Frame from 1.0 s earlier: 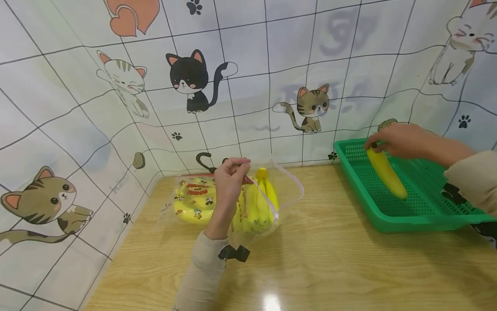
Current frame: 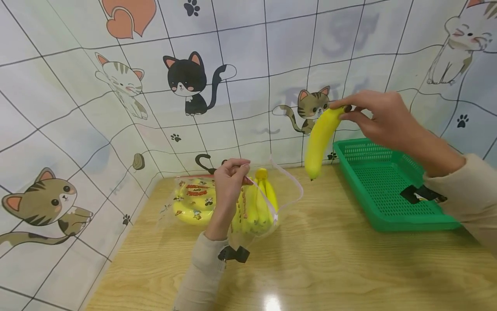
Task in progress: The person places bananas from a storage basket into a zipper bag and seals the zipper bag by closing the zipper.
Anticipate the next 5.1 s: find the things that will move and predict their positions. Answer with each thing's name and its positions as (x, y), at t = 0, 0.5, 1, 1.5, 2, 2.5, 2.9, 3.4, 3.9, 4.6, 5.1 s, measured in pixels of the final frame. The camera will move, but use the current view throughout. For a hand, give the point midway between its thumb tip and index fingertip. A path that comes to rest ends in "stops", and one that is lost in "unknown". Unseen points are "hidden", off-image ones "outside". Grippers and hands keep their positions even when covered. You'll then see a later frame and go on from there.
single yellow banana: (320, 141) (289, 155) (271, 170) (264, 181) (258, 191) (261, 198) (258, 202) (260, 203) (257, 204) (255, 208) (256, 210)
right hand: (340, 113) (311, 127) (292, 146) (287, 158) (281, 160) (279, 162) (277, 166) (273, 165) (277, 170) (268, 174) (261, 183)

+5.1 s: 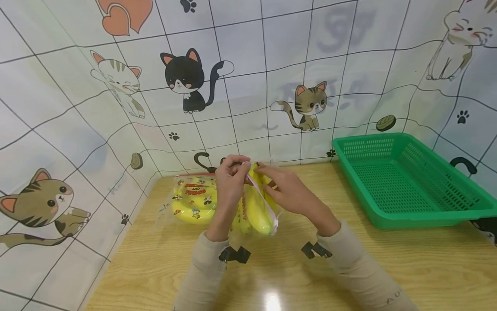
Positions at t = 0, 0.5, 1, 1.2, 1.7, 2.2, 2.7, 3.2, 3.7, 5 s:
clear pink-zipper bag with bananas: (255, 208) (253, 206) (255, 202) (256, 202) (258, 203) (268, 199) (270, 195) (284, 195) (283, 201) (280, 198)
left hand: (253, 162) (248, 160) (239, 158) (236, 157) (232, 151) (247, 165) (251, 163) (282, 166) (318, 151) (306, 154)
right hand: (260, 180) (262, 183) (293, 199) (289, 209) (292, 187) (305, 163) (309, 158) (311, 157) stops

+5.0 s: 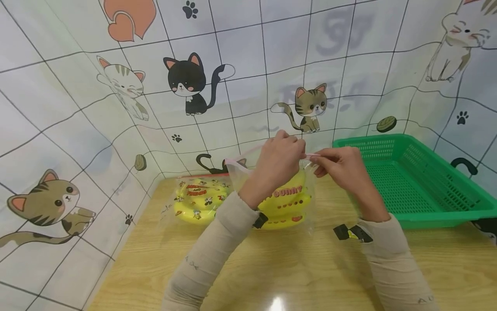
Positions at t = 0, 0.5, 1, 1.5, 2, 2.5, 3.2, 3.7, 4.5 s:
left hand: (305, 155) (306, 157) (302, 160) (297, 160) (294, 162) (294, 160) (292, 162) (288, 163) (278, 163)

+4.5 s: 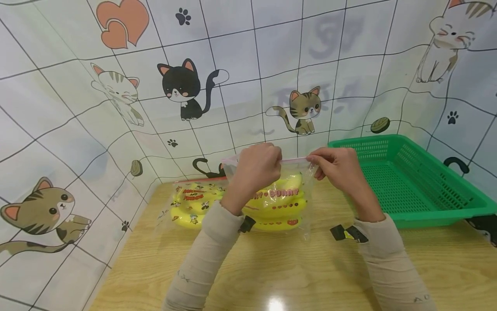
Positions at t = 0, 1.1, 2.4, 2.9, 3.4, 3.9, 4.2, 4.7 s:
left hand: (273, 165) (262, 168) (259, 164) (257, 164) (254, 165) (254, 165) (253, 165) (248, 166)

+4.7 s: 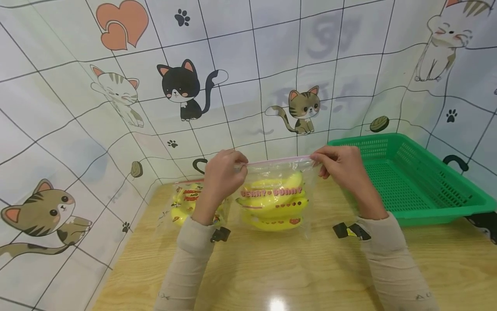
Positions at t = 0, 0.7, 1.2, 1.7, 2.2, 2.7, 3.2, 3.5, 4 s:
left hand: (248, 165) (249, 165) (244, 165) (240, 166) (236, 167) stops

